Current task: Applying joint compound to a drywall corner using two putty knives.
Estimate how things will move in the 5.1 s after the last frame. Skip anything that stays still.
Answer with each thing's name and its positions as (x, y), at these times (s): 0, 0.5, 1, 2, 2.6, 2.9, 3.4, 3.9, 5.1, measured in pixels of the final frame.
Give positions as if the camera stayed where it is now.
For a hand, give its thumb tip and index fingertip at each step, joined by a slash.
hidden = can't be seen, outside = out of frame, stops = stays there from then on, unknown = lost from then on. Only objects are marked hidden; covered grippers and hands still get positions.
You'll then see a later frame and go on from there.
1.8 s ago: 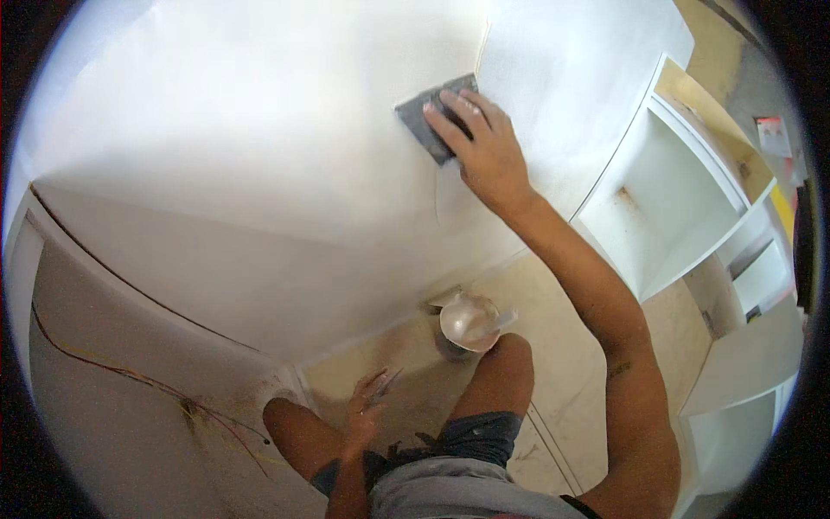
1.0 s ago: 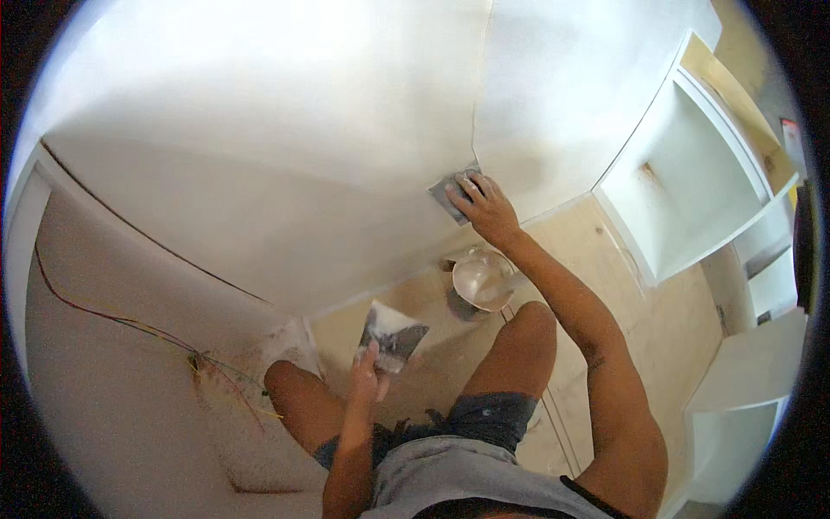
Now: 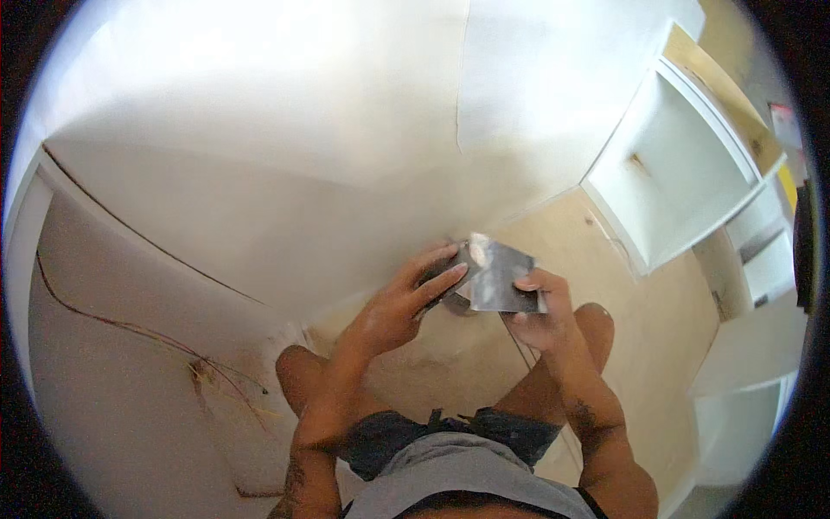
metal putty knife: (501, 278) outside outside (456, 165) (540, 242) (540, 176) outside outside (481, 179)
metal putty knife: (440, 278) (481, 299) (459, 304) (471, 298) (497, 247) (498, 217) (503, 253) (486, 251) (466, 242)
left hand: (430, 300)/(466, 269) (468, 328)/(493, 295) (455, 331)/(478, 286) (485, 306)/(474, 270) (470, 245)/(482, 238) (506, 238)/(494, 201) (478, 289)/(515, 242) (464, 287)/(499, 238) (455, 249)/(458, 234)
right hand: (519, 290)/(511, 269) outside outside (465, 179)/(449, 160) (528, 245)/(528, 226) (546, 189)/(532, 178) outside outside (488, 191)/(475, 173)

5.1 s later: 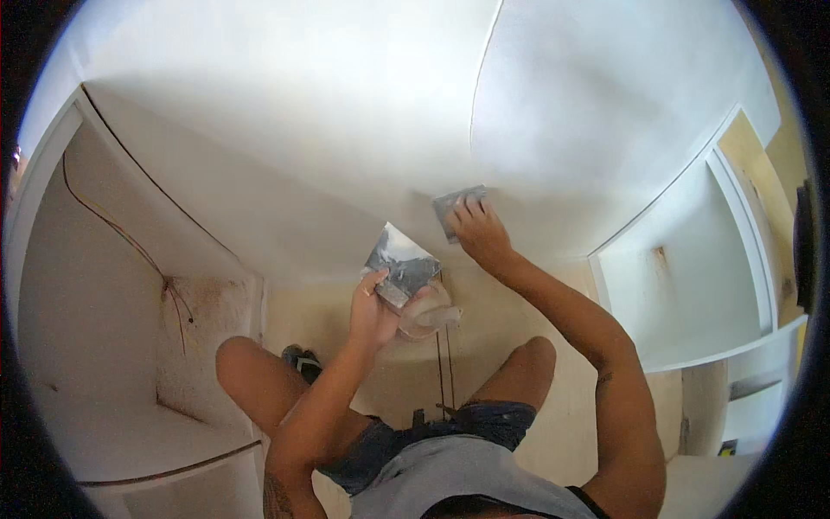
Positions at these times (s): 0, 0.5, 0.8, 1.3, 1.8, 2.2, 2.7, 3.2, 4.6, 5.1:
metal putty knife: (459, 211) (458, 265) (496, 256) outside outside (492, 67) (483, 198) (511, 288) outside (487, 149)
metal putty knife: (401, 266) (430, 281) (474, 239) (443, 253) (434, 258) (431, 249) (422, 244) (484, 292) (467, 282) (414, 254)
left hand: (384, 269)/(398, 256) (403, 260)/(418, 254) (446, 272)/(485, 236) (428, 281)/(457, 260) (406, 286)/(449, 262) (417, 273)/(447, 251) (409, 273)/(409, 237) (459, 280)/(478, 285) (450, 324)/(485, 280) (415, 272)/(436, 231)
right hand: (463, 226)/(455, 204) (461, 269)/(454, 246) (507, 261)/(498, 254) outside outside (501, 88)/(490, 50) (488, 215)/(479, 194) (504, 308)/(503, 282) outside (493, 168)/(482, 139)

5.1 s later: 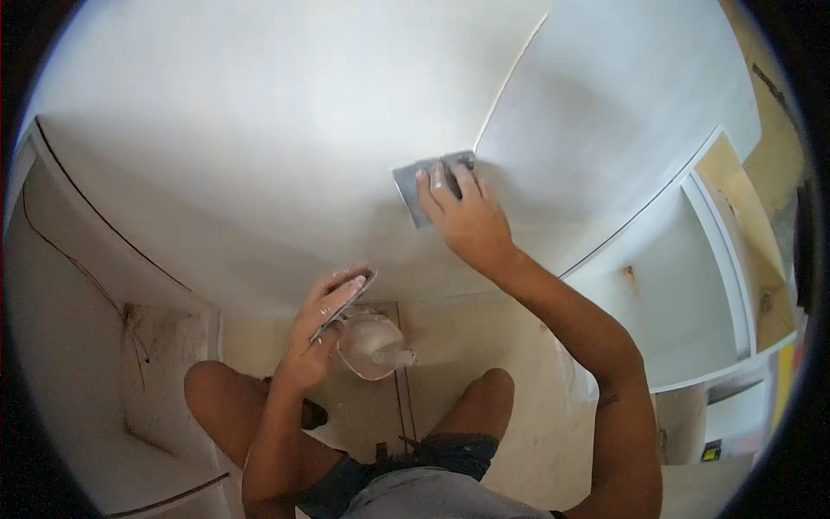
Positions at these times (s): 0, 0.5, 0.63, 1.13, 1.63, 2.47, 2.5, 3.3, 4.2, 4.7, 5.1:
metal putty knife: (433, 186) (432, 253) (466, 323) (471, 296) (611, 16) (508, 99) (501, 113) (465, 253) (599, 211) (576, 61) (590, 40)
metal putty knife: (344, 304) (376, 309) (392, 313) (424, 289) (439, 326) (419, 308) (414, 305) (405, 333) (451, 352) (426, 352) (426, 348)
left hand: (346, 320)/(365, 282) (350, 300)/(372, 297) (366, 300)/(386, 302) (419, 311)/(431, 274) (410, 342)/(454, 331) (398, 332)/(429, 309) (397, 329)/(426, 304) (388, 332)/(395, 318) (423, 371)/(467, 355) (404, 378)/(446, 352) (404, 369)/(446, 347)
right hand: (440, 206)/(428, 175) (444, 273)/(440, 247) (451, 323)/(447, 299) (491, 303)/(478, 289) (633, 57)/(625, 18) (524, 115)/(509, 80) (512, 133)/(497, 99) (474, 272)/(466, 248) (611, 221)/(591, 204) (600, 82)/(582, 47) (613, 67)/(597, 27)

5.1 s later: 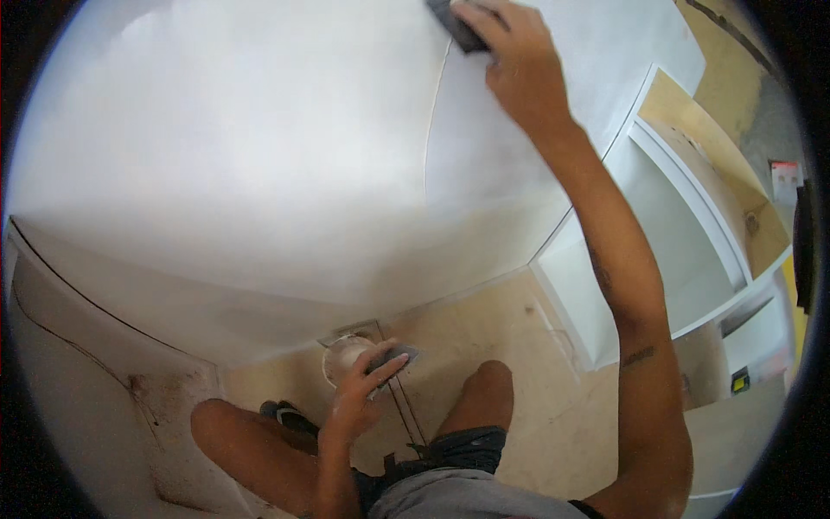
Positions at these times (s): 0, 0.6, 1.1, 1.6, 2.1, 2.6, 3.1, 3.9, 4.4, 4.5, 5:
metal putty knife: (462, 22) (430, 218) (456, 357) (464, 329) (521, 1) (441, 167) (425, 255) (451, 337) (405, 231) (389, 243) (415, 250)
metal putty knife: (392, 363) (375, 361) (412, 350) (437, 339) (409, 371) (370, 363) (387, 355) (397, 342) (353, 382) (338, 383) (330, 371)
left hand: (378, 387)/(409, 357) (382, 382)/(387, 352) (383, 341)/(405, 338) (428, 366)/(446, 331) (390, 394)/(428, 369) (374, 381)/(386, 356) (383, 373)/(386, 352) (390, 371)/(417, 335) (344, 404)/(362, 371) (339, 398)/(349, 366) (317, 383)/(324, 367)
right hand: (495, 40)/(463, 6) (440, 232)/(425, 214) (457, 353)/(446, 340) (478, 330)/(459, 325) (536, 5)/outside (454, 181)/(438, 153) (432, 268)/(420, 246) (467, 343)/(453, 333) (395, 254)/(414, 227) (383, 268)/(399, 237) (425, 268)/(424, 240)

